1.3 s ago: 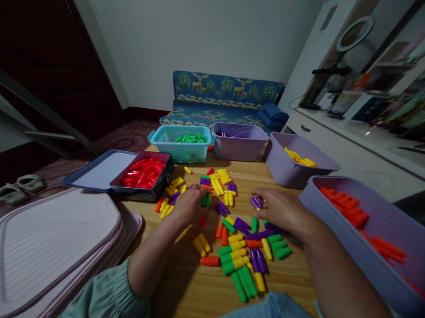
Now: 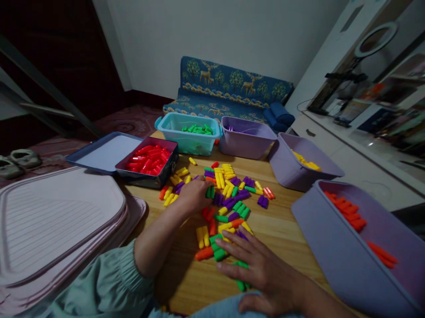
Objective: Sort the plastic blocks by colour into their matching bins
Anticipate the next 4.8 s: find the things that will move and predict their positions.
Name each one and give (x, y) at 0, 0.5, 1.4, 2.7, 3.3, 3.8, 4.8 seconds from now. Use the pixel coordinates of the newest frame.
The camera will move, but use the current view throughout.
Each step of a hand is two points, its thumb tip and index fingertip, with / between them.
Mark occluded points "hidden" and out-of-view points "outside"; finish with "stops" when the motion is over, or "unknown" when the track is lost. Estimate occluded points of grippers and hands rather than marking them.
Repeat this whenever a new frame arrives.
pile of mixed-colour plastic blocks: (222, 212) (218, 204) (223, 199) (226, 202) stops
handful of green blocks: hidden hidden (244, 201) (244, 200) (243, 195) (238, 190) (221, 188)
left hand: (209, 199)/(214, 187) (211, 199)/(214, 186) (222, 188)/(220, 171) (208, 194)/(209, 190) (207, 204)/(212, 193) (207, 205)/(210, 196) (219, 180)/(226, 179)
right hand: (244, 316)/(220, 269) (235, 216)/(230, 199) (258, 190)/(252, 182) (254, 199)/(245, 192) (244, 197)/(240, 192) (238, 192)/(237, 189) (230, 189)/(228, 182)

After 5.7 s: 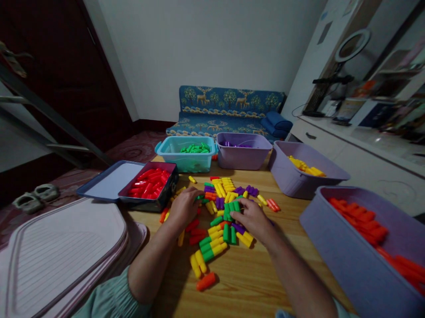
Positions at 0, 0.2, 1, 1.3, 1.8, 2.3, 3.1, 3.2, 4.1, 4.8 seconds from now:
handful of green blocks: (231, 210) (232, 211) (232, 209) (232, 208) (223, 205) (224, 206) (226, 204) (225, 204) (193, 148) hidden
left hand: (200, 201)/(205, 196) (203, 205)/(208, 195) (202, 209)/(206, 201) (202, 209)/(206, 203) (218, 197)/(219, 195) (221, 197)/(224, 195) (226, 208)/(225, 197) (226, 208)/(227, 197) (196, 142)/(193, 129) (204, 212)/(215, 205)
right hand: (232, 213)/(230, 207) (232, 213)/(231, 208) (232, 212)/(232, 207) (233, 211)/(232, 206) (226, 204)/(227, 205) (222, 207)/(223, 203) (229, 202)/(229, 204) (228, 203)/(228, 203) (193, 141)/(195, 138) (236, 205)/(233, 203)

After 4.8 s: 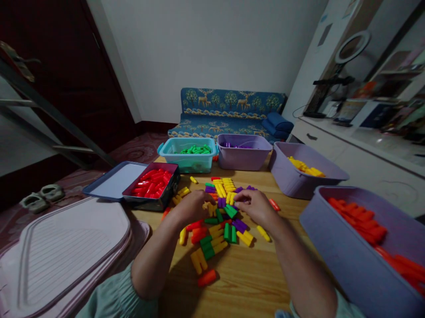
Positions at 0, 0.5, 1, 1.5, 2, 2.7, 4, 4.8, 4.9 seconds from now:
handful of yellow blocks: hidden hidden (207, 199) (199, 190) (220, 200) (232, 198) (237, 200) (251, 207) (254, 212)
left hand: (204, 211)/(215, 204) (210, 214)/(216, 204) (212, 203)/(209, 195) (198, 182)/(206, 183) (219, 196)/(218, 192) (214, 193)/(210, 191) (210, 197)/(209, 192) (206, 190)/(211, 185) (206, 190)/(210, 186)
right hand: (236, 204)/(233, 202) (222, 256)/(214, 234) (227, 232)/(214, 224) (221, 239)/(215, 225) (225, 211)/(226, 191) (228, 202)/(229, 200) (234, 199)/(233, 196) (248, 197)/(244, 195) (255, 209)/(257, 209)

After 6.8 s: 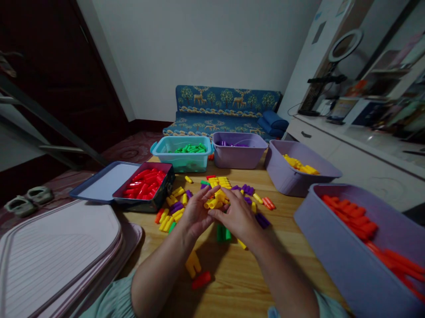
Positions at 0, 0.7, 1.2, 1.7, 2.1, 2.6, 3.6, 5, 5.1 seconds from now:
pile of mixed-colour plastic blocks: (215, 223) (215, 223) (215, 223) (212, 213) (217, 213) (216, 218) stops
handful of yellow blocks: (216, 201) (295, 151) hidden hidden hidden hidden hidden hidden hidden
right hand: (211, 210)/(220, 187) (299, 144)/(291, 145) (250, 180)/(249, 179) (218, 207)/(219, 191) (222, 211)/(221, 198) (229, 209)/(228, 205) (232, 201)/(232, 199) (229, 198)/(228, 195) (229, 198)/(227, 194)

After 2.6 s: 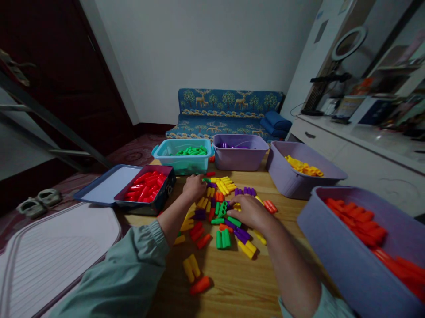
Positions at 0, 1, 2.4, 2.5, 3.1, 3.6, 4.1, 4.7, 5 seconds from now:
handful of orange blocks: hidden hidden (233, 199) (233, 198) (229, 196) (221, 192) (220, 197) (230, 192) (225, 195)
left hand: (203, 183)/(203, 177) (207, 188)/(208, 186) (213, 206)/(222, 200) (212, 207)/(223, 200) (217, 197)/(216, 199) (215, 186)/(214, 196) (217, 191)/(218, 199) (196, 178)/(214, 182) (194, 178)/(214, 180)
right hand: (229, 212)/(228, 208) (232, 204)/(232, 202) (229, 201)/(228, 198) (229, 201)/(228, 197) (225, 198)/(226, 193) (227, 188)/(229, 188) (217, 196)/(220, 191) (234, 185)/(232, 187) (229, 187)/(227, 187)

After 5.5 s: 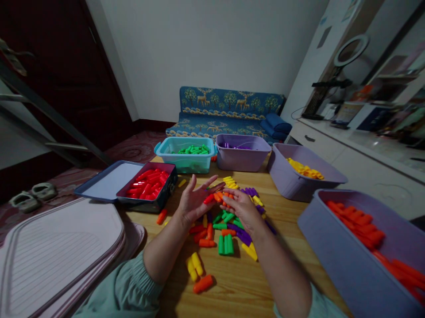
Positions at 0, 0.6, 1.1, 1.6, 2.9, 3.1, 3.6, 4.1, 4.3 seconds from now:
handful of orange blocks: (224, 196) (225, 198) (228, 197) (229, 200) (237, 197) stops
red plastic block: (209, 199) hidden hidden hidden hidden hidden (199, 196) (191, 193) hidden
left hand: (197, 175)/(218, 177) (204, 176)/(220, 176) (227, 197)/(227, 187) (219, 187)/(227, 186) (203, 229)/(216, 222) (210, 229)/(217, 228) (194, 181)/(194, 178) (186, 197)/(192, 189) (189, 198)/(193, 193)
right hand: (222, 196)/(223, 191) (225, 195)/(227, 188) (226, 193)/(229, 190) (229, 190)/(230, 188) (240, 185)/(238, 187) stops

